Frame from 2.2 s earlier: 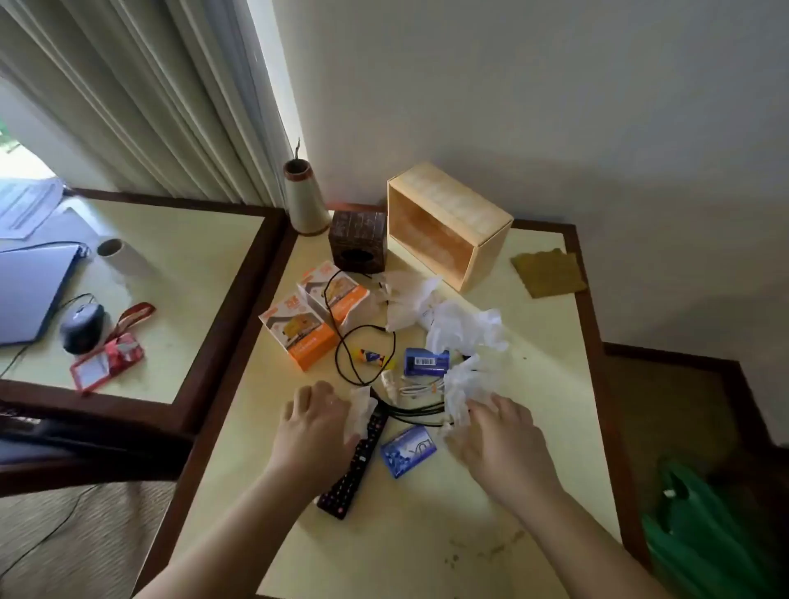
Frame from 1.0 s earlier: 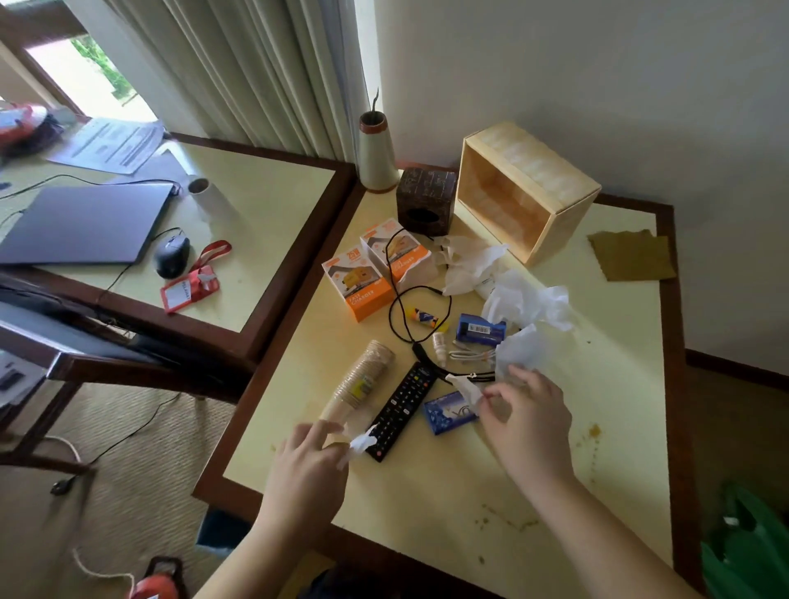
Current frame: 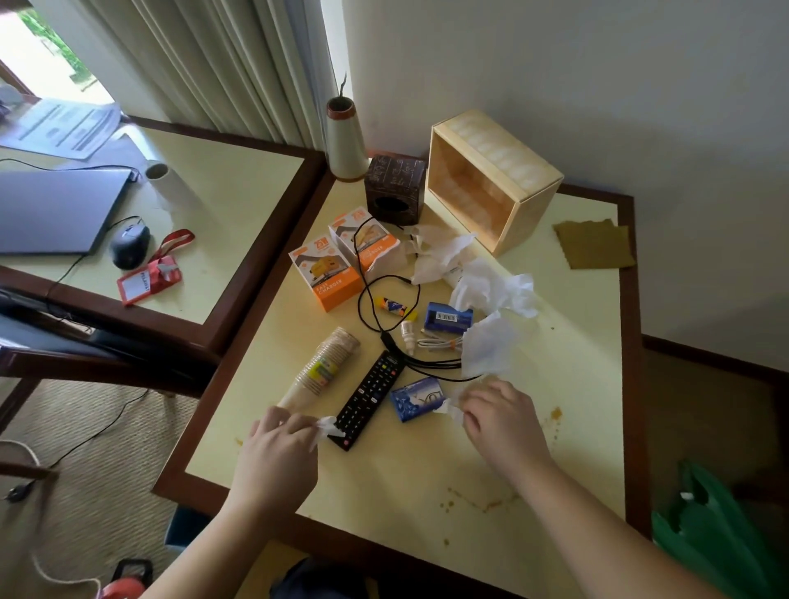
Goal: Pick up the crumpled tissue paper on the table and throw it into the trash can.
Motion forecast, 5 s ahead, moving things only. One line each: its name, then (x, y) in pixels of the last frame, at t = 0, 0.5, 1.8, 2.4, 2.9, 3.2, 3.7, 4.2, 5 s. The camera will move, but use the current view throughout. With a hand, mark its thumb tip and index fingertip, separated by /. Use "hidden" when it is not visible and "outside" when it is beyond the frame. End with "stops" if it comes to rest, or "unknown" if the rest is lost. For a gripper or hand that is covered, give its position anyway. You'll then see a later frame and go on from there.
crumpled white tissue: (328, 427) (350, 404) (117, 543) hidden hidden hidden hidden hidden hidden
crumpled white tissue: (451, 406) (469, 433) (153, 522) hidden hidden hidden hidden hidden hidden
crumpled white tissue: (488, 345) (488, 345) (488, 345) (488, 345) (488, 345) (488, 345) (483, 340) (507, 370) (518, 294)
crumpled white tissue: (493, 290) (493, 290) (493, 290) (493, 290) (493, 290) (493, 290) (493, 290) (493, 290) (458, 313)
left hand: (306, 440)/(321, 437) (340, 429)/(347, 414) (118, 543)/(118, 548) (158, 555)/(157, 533) (126, 465)/(135, 447) (334, 379)/(341, 371) (430, 327)/(433, 322) (462, 291)/(489, 263) (416, 315)/(421, 305)
right hand: (468, 421)/(461, 415) (486, 439)/(483, 441) (161, 516)/(165, 521) (163, 537)/(159, 509) (207, 424)/(204, 393) (436, 389)/(439, 363) (472, 348)/(477, 351) (492, 383)/(495, 382) (521, 308)/(519, 319)

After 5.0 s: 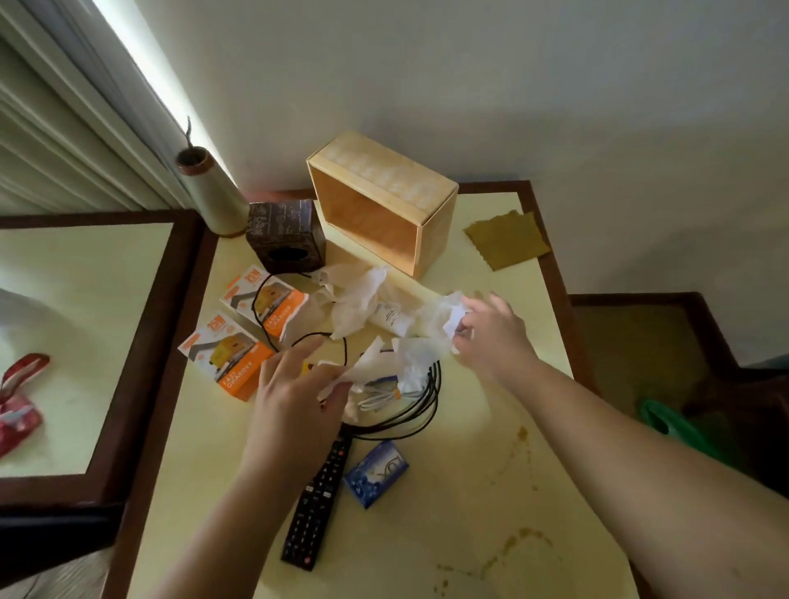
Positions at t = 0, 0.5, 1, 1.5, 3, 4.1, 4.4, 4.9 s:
crumpled white tissue: (449, 317) (482, 369) (499, 418) (420, 421) hidden hidden hidden hidden
crumpled white tissue: (392, 363) (423, 373) (434, 369) (318, 442) hidden hidden hidden hidden
crumpled white tissue: hidden hidden hidden hidden hidden (294, 293) (294, 293) (313, 283)
left hand: (343, 391)/(346, 376) (414, 398)/(419, 389) (420, 378)/(419, 365) (278, 504)/(278, 480) outside (218, 377)/(227, 358) (268, 333)/(267, 321) (291, 319)/(304, 304)
right hand: (455, 336)/(457, 349) (504, 394)/(504, 408) (511, 457)/(501, 462) (416, 478)/(407, 468) outside (331, 384)/(334, 345) (361, 329)/(333, 307) (357, 341)/(350, 343)

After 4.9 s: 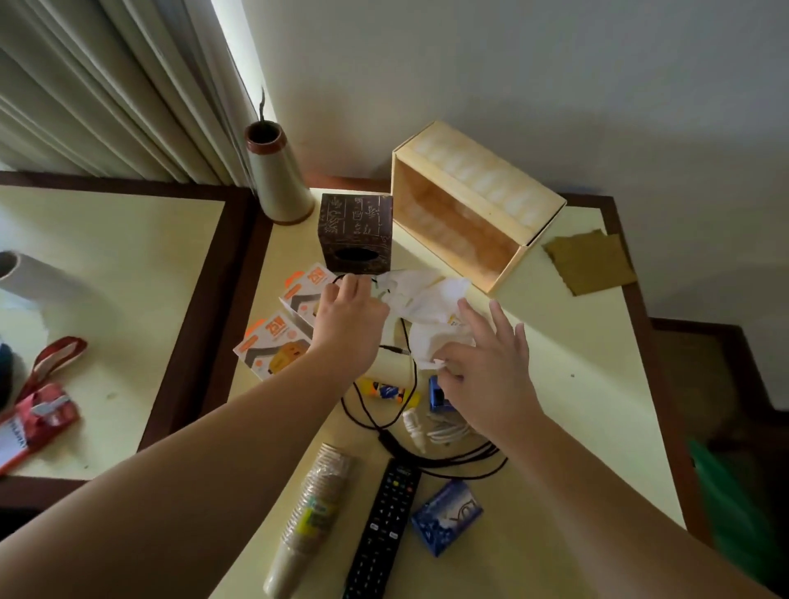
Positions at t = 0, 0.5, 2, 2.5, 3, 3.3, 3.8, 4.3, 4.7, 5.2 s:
crumpled white tissue: (434, 315) (424, 301) (428, 425) outside outside outside hidden hidden hidden hidden
crumpled white tissue: (392, 294) (395, 329) (332, 488) outside outside outside hidden hidden hidden hidden
small white tissue scrap: hidden hidden (472, 306) (472, 306) (472, 306) (472, 306) (472, 306) (472, 306) (472, 306) (508, 326)
left hand: (361, 331)/(374, 314) (381, 349)/(383, 347) (323, 524)/(322, 513) outside outside outside outside outside (342, 484)/(344, 468) (353, 489)/(351, 473)
right hand: (441, 368)/(431, 368) (433, 329)/(428, 336) (459, 480)/(442, 457) outside outside outside outside outside/(167, 592) (484, 354)/(468, 329) (515, 340)/(516, 342)

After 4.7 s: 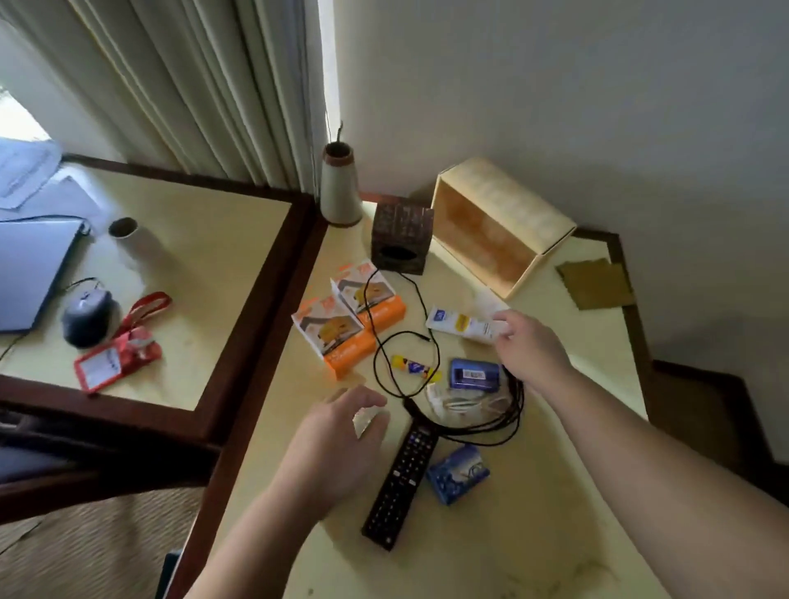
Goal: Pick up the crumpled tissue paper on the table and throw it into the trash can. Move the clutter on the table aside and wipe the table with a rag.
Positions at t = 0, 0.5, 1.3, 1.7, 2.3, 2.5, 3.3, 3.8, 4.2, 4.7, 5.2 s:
small white tissue scrap: (491, 306) (521, 326) outside hidden hidden hidden hidden hidden hidden hidden hidden
wrapped stack of paper cups: (365, 420) (365, 420) (365, 420) (365, 420) (365, 420) (365, 420) (340, 417) (426, 291) (463, 292) (451, 287) (451, 287)
black remote control: (401, 485) (401, 485) (401, 485) (401, 485) (401, 485) (401, 485) (408, 468) (491, 386) (547, 332) (531, 330) (531, 330)
left hand: (389, 405)/(389, 397) (393, 416)/(391, 406) outside outside outside (190, 589)/(197, 567) (333, 466)/(310, 444) (412, 309)/(403, 282) (437, 297)/(447, 273) (461, 347)/(460, 321) (433, 430)/(448, 401)
right hand: (502, 336)/(489, 317) (527, 334)/(528, 338) outside outside outside (317, 586)/(302, 551) (397, 502)/(438, 436) (492, 407)/(500, 379) (557, 341)/(554, 320) (538, 356)/(549, 321) (469, 513)/(455, 462)

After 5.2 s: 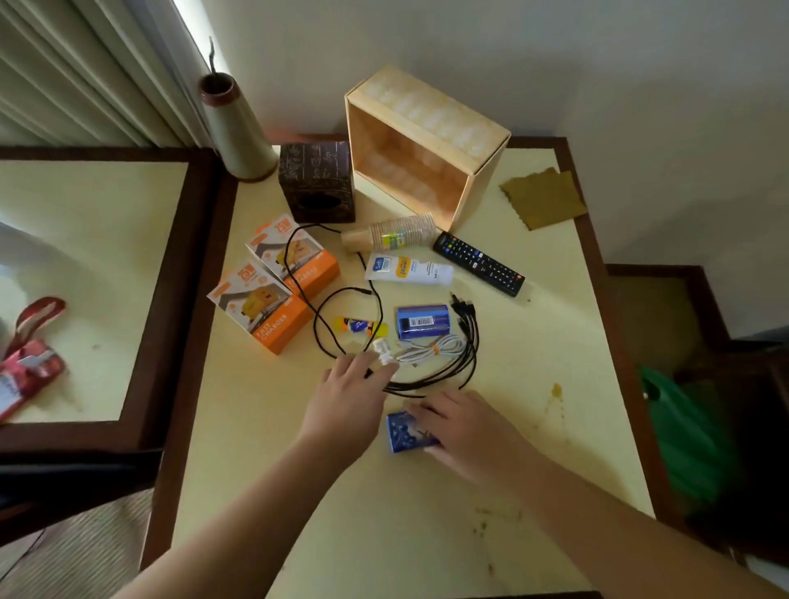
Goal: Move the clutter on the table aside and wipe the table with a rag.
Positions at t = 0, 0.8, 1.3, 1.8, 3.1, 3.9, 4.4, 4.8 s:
blue Lux soap box: (412, 431) (421, 251) stops
coiled black cable: (382, 380) (370, 379) (377, 285) (379, 314) (359, 307) stops
olive yellow rag: (544, 198) (544, 198) (544, 198) (536, 195) (452, 407) (300, 464) (435, 419) (519, 482)
left hand: (382, 390)/(395, 356) (372, 386)/(370, 370) (370, 278)/(369, 276) (363, 319)/(370, 296) (278, 505)/(270, 464) (144, 540)/(140, 501) (232, 474)/(236, 443) (341, 455)/(334, 416)
right hand: (430, 461)/(411, 416) (422, 266)/(426, 235) (501, 264)/(495, 247) (530, 202)/(530, 179) (428, 451)/(436, 404) (293, 531)/(260, 506) (417, 469)/(416, 422) (509, 553)/(504, 492)

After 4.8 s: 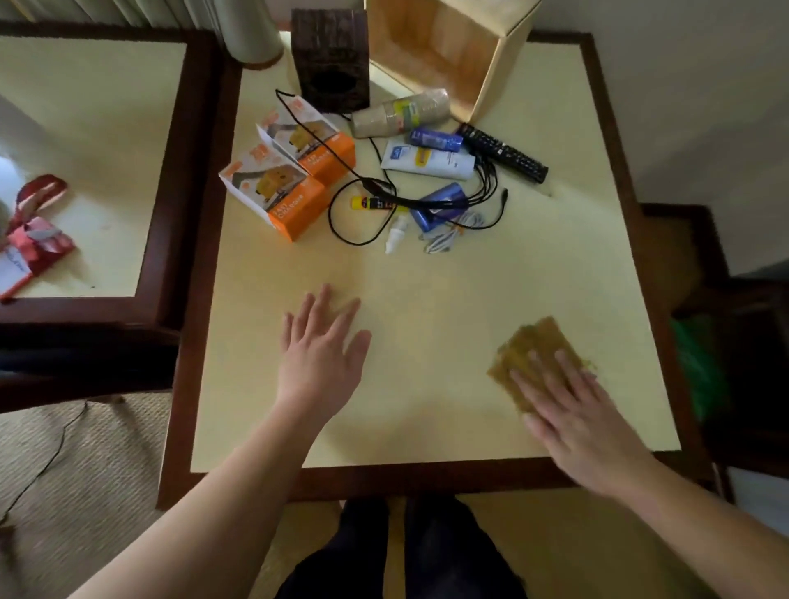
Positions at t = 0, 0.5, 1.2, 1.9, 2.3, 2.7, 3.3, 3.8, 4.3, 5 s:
olive yellow rag: (538, 362) (626, 351) (517, 332) (624, 257) (344, 332) (235, 288) (180, 457) (473, 336) (627, 287) (578, 410)
left hand: (365, 328)/(355, 297) (385, 331)/(371, 300) (412, 334)/(388, 308) (394, 349)/(374, 314) (281, 421)/(261, 385) (212, 460)/(198, 419) (137, 403)/(131, 373) (303, 362)/(288, 332) (398, 326)/(372, 297) (400, 324)/(374, 297)
right hand: (532, 410)/(527, 361) (616, 384)/(618, 343) (505, 391)/(483, 349) (603, 289)/(595, 258) (328, 380)/(324, 335) (223, 335)/(223, 294) (206, 495)/(180, 461) (479, 373)/(460, 335) (602, 306)/(601, 269) (583, 463)/(549, 431)

